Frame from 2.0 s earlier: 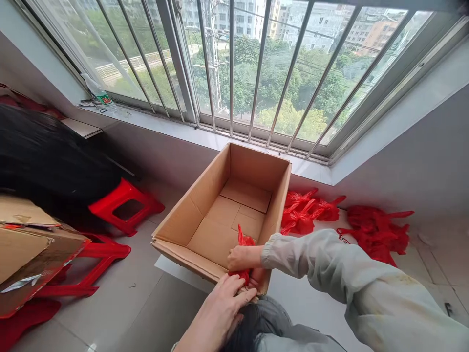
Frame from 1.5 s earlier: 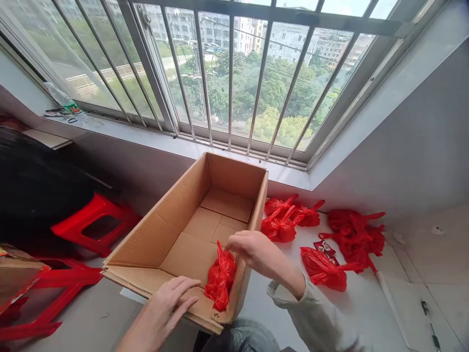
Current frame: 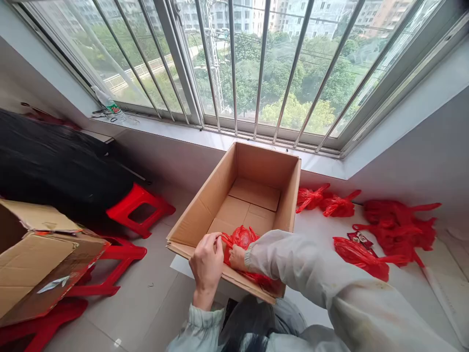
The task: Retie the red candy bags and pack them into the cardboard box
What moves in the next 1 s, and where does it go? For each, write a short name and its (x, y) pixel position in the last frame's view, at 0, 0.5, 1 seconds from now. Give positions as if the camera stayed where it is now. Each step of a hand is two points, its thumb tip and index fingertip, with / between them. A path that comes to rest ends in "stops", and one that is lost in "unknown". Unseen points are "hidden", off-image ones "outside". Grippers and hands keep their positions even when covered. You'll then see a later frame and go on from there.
right hand: (218, 269)/(217, 262) (274, 200)/(269, 200) (310, 199)/(312, 196)

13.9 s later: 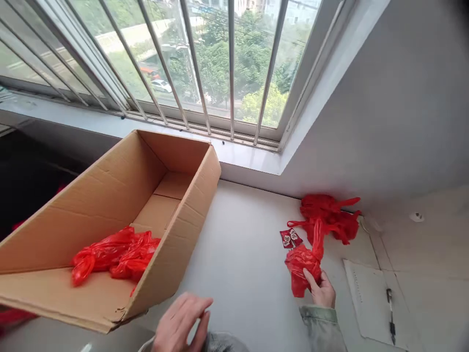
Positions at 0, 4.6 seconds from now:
loose red bag of assorted candy: (303, 265) (253, 261)
right hand: (303, 266)/(305, 266) (271, 252)/(270, 250)

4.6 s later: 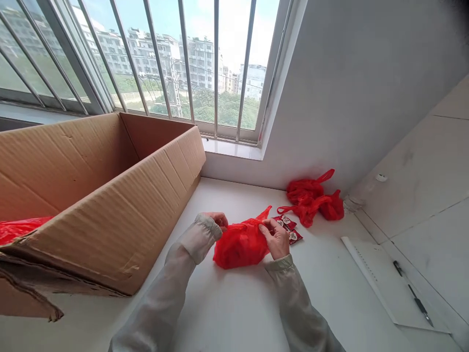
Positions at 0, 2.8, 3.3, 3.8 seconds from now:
loose red bag of assorted candy: (241, 243) (222, 252) (232, 241) (235, 253)
right hand: (261, 224)/(260, 229) (263, 257)/(244, 239) (266, 239)/(251, 223) (262, 267)/(260, 230)

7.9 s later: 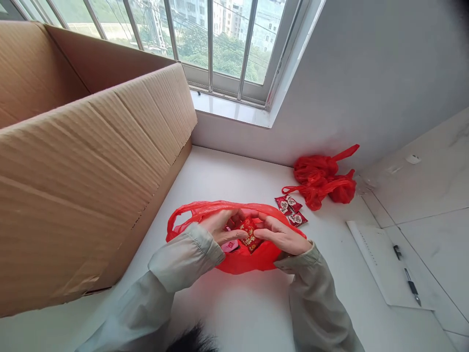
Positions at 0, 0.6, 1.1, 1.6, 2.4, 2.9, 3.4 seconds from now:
dark red candy packets: (296, 218) (296, 218) (296, 215) (268, 244) (238, 235) (237, 243) (237, 243)
right hand: (251, 233)/(243, 218) (279, 233)/(265, 223) (292, 216)/(300, 215) (261, 261)/(269, 259) (241, 222)/(237, 222) (247, 226)/(241, 219) (267, 238)/(262, 221)

